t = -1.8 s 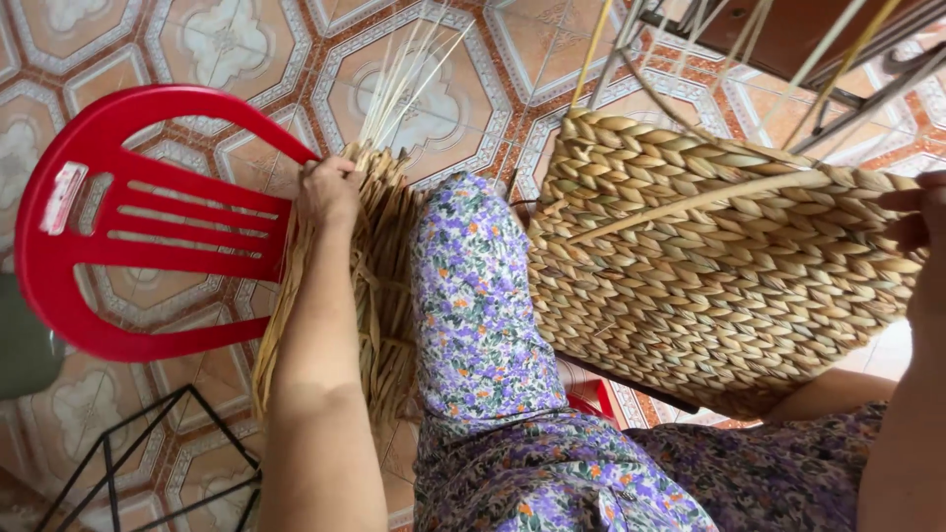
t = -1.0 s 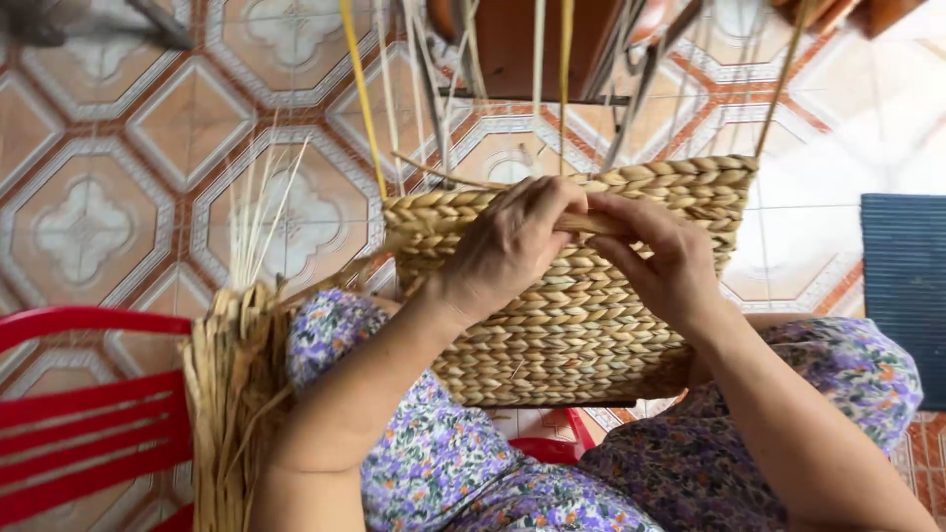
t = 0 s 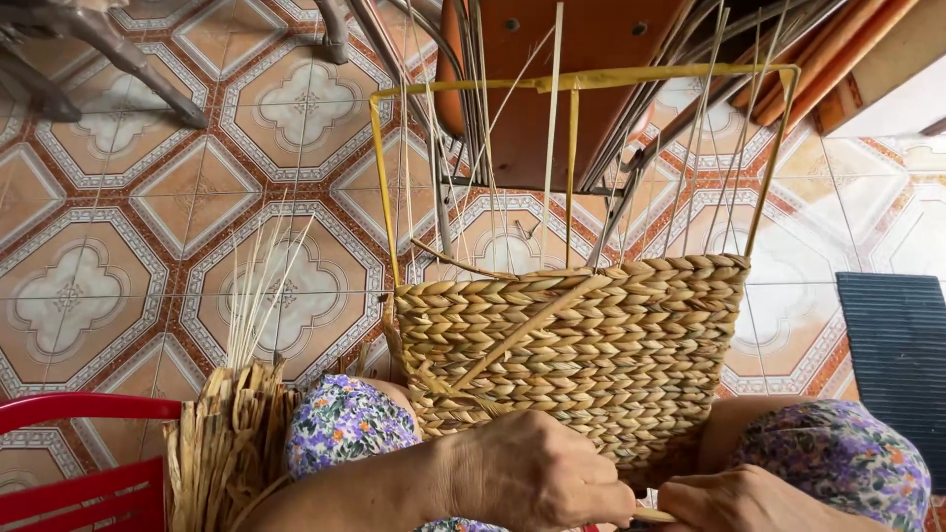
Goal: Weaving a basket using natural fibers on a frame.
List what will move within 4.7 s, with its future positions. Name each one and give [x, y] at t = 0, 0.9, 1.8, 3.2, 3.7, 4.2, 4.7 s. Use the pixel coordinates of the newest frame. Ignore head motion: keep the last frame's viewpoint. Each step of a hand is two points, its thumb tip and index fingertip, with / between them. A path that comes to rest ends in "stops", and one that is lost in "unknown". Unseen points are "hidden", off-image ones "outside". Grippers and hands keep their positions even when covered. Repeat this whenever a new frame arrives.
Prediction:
long dried fiber strand: [480, 414] [488, 378] [455, 312] [458, 329] [489, 318] [520, 308] [509, 315]
left hand: [617, 524]/[614, 510] [571, 360]/[570, 377] [579, 268]/[578, 255] [583, 334]/[579, 260] [565, 269]/[551, 256] [563, 220]/[545, 174] [520, 320]/[506, 321]
right hand: [677, 522]/[705, 525] [661, 398]/[673, 386] [612, 266]/[606, 243] [602, 242]/[606, 241] [584, 266]/[588, 258] [577, 244]/[579, 247] [589, 251]/[583, 236]

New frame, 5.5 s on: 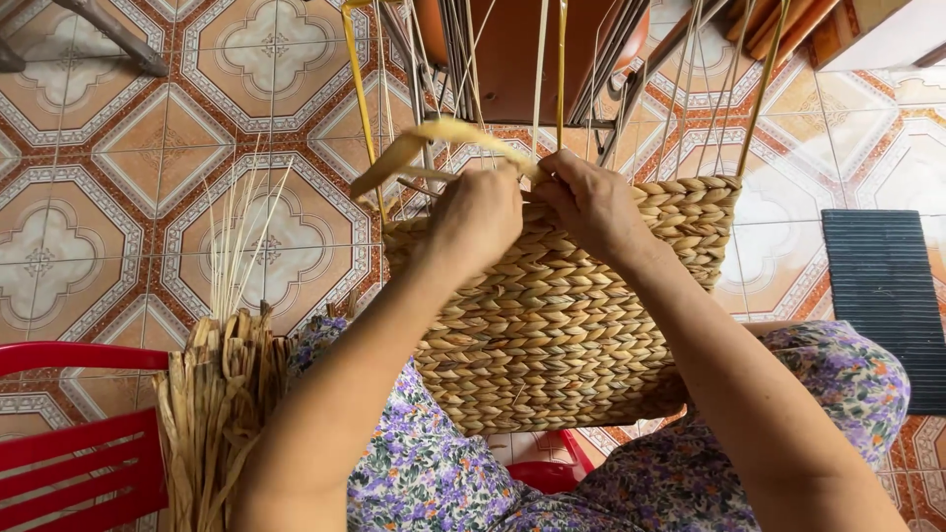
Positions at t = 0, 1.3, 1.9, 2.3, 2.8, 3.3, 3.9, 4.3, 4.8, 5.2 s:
long dried fiber strand: [440, 133] [447, 212] [463, 230] [451, 205] [424, 226] [384, 192] [397, 95] [302, 171] [306, 195] [424, 220]
left hand: [519, 184]/[510, 199] [500, 228]/[493, 216] [520, 176]/[516, 183] [464, 215]/[455, 198] [466, 252]/[478, 204] [363, 206]/[341, 187] [422, 125]/[462, 138] [439, 204]/[382, 120] [383, 197]/[374, 199] [340, 206]/[328, 200]
right hand: [542, 185]/[549, 175] [536, 199]/[534, 179] [534, 186]/[538, 181] [512, 201]/[508, 185] [518, 177]/[519, 169] [491, 206]/[491, 196] [505, 182]/[506, 181] [492, 200]/[489, 193] [490, 189]/[499, 185] [522, 160]/[525, 161]

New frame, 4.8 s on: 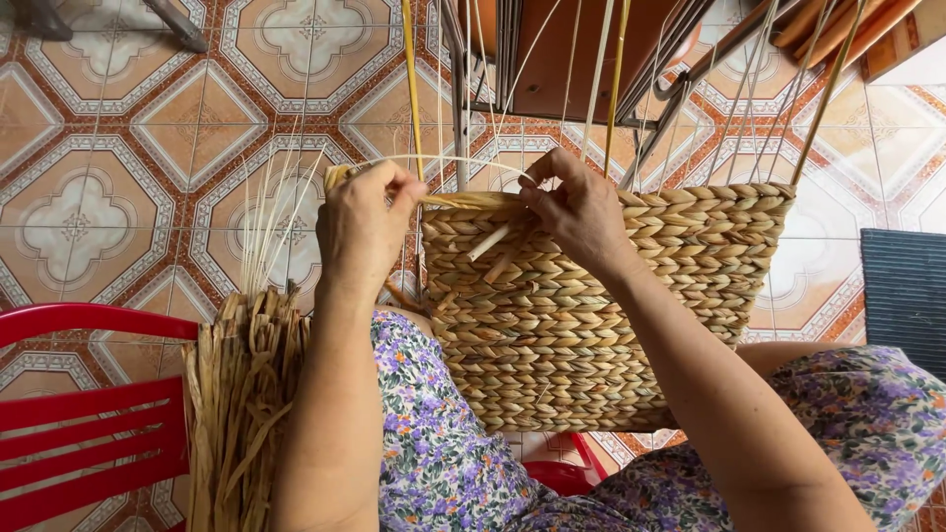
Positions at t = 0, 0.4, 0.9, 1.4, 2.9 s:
long dried fiber strand: [343, 180] [459, 213] [473, 207] [450, 215] [479, 219]
left hand: [418, 188]/[410, 189] [376, 194]/[365, 187] [495, 219]/[494, 203] [495, 179]/[492, 164] [475, 212]/[456, 199]
right hand: [526, 187]/[535, 183] [563, 159]/[566, 160] [524, 193]/[525, 177] [525, 185]/[530, 172] [517, 174]/[524, 170]

